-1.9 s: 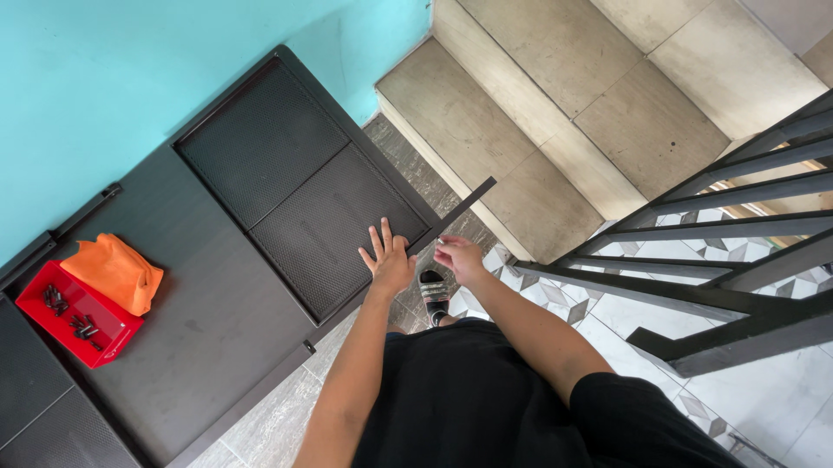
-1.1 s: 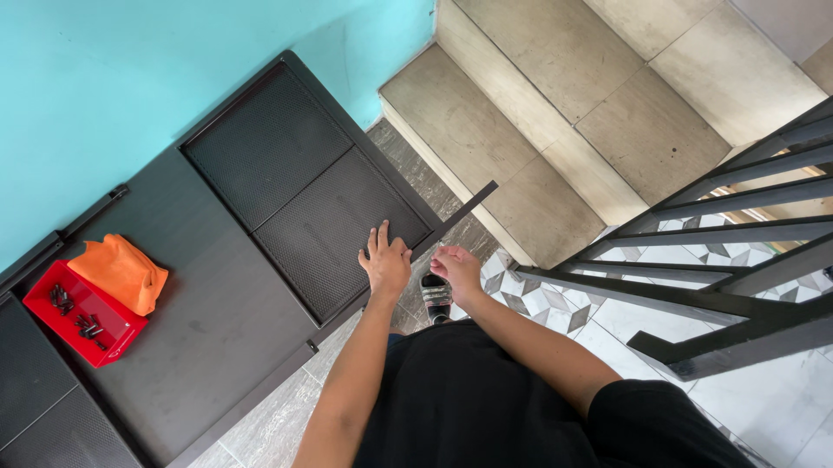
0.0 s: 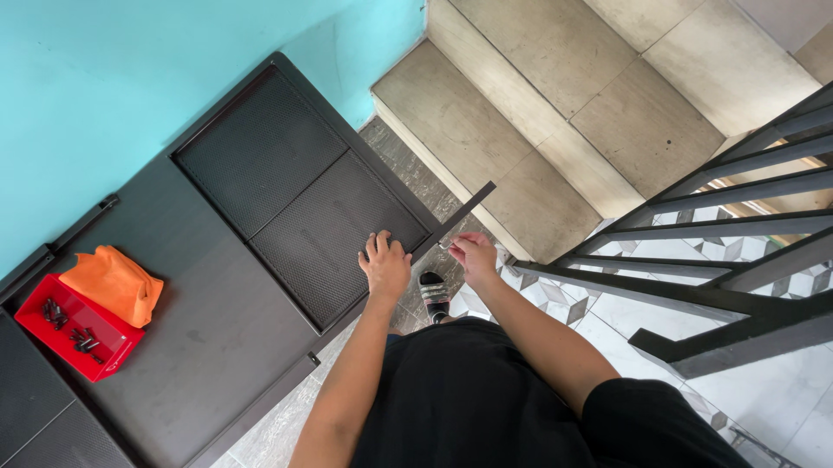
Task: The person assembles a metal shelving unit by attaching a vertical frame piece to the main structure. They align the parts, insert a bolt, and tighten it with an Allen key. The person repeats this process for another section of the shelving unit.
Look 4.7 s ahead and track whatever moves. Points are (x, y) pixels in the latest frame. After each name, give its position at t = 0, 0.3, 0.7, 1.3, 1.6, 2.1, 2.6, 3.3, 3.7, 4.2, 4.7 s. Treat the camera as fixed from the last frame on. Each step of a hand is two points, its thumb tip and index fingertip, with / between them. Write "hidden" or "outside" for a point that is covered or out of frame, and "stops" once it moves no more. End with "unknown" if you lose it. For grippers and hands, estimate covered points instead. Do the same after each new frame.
left hand: (411, 259)/(399, 252) (410, 257)/(400, 251) (410, 257)/(399, 249) (409, 259)/(399, 254) (408, 260)/(396, 254) (420, 273)/(418, 245) (427, 281)/(416, 247) stops
right hand: (457, 240)/(461, 234) (445, 254)/(446, 249) (433, 262)/(442, 256) (450, 246)/(447, 242) (449, 246)/(458, 241) (441, 253)/(441, 249) (444, 247)/(444, 244) (439, 245)/(443, 245) (451, 239)/(460, 232) (438, 250)/(440, 247) (440, 245)/(442, 243)

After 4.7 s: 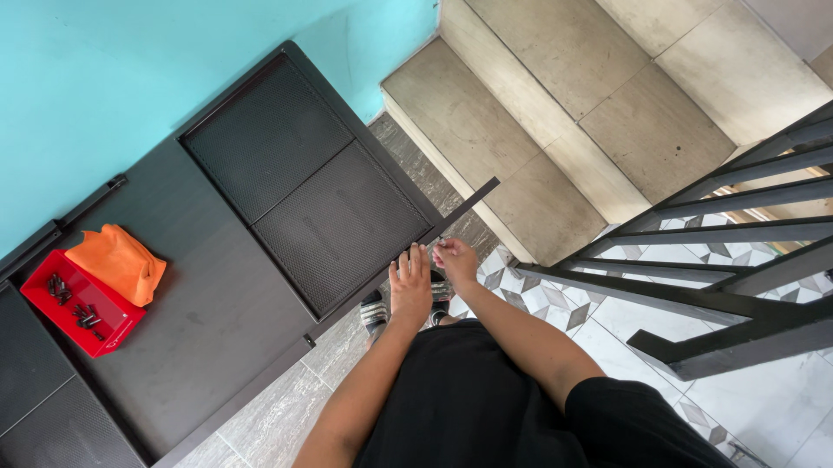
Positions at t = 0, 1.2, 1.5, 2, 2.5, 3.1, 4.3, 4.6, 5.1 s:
small silver Allen key: (440, 243) (446, 254) (438, 267) (454, 281) (444, 323) (327, 428) outside stops
left hand: (425, 281)/(420, 247) (421, 290)/(421, 253) (419, 296)/(418, 254) (419, 335)/(413, 299) (378, 407)/(370, 384) outside outside outside outside
right hand: (437, 248)/(440, 246) (442, 256)/(450, 249) (436, 259)/(442, 259) (452, 277)/(454, 272) (442, 329)/(437, 321) (322, 437)/(316, 430) outside outside outside

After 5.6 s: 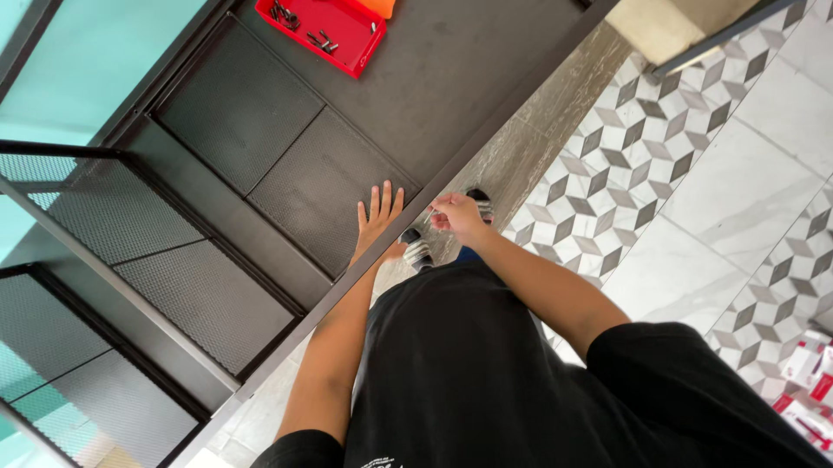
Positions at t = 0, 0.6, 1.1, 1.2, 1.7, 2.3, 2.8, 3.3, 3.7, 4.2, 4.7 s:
left hand: (399, 247)/(401, 191) (395, 236)/(405, 214) (394, 234)/(417, 191) (394, 226)/(418, 181) (394, 233)/(411, 184) (395, 242)/(412, 191) (411, 233)/(414, 195) (394, 247)/(414, 193) (405, 227)/(415, 194) (392, 246)/(413, 201) (385, 252)/(415, 200)
right hand: (436, 203)/(436, 204) (437, 201)/(432, 203) (432, 196)/(432, 198) (430, 194)/(429, 196) (432, 187)/(429, 191) (419, 206)/(418, 208) (440, 191)/(436, 193) (443, 196)/(443, 195) (422, 214)/(420, 214) (445, 195)/(440, 194) (435, 210)/(434, 210)

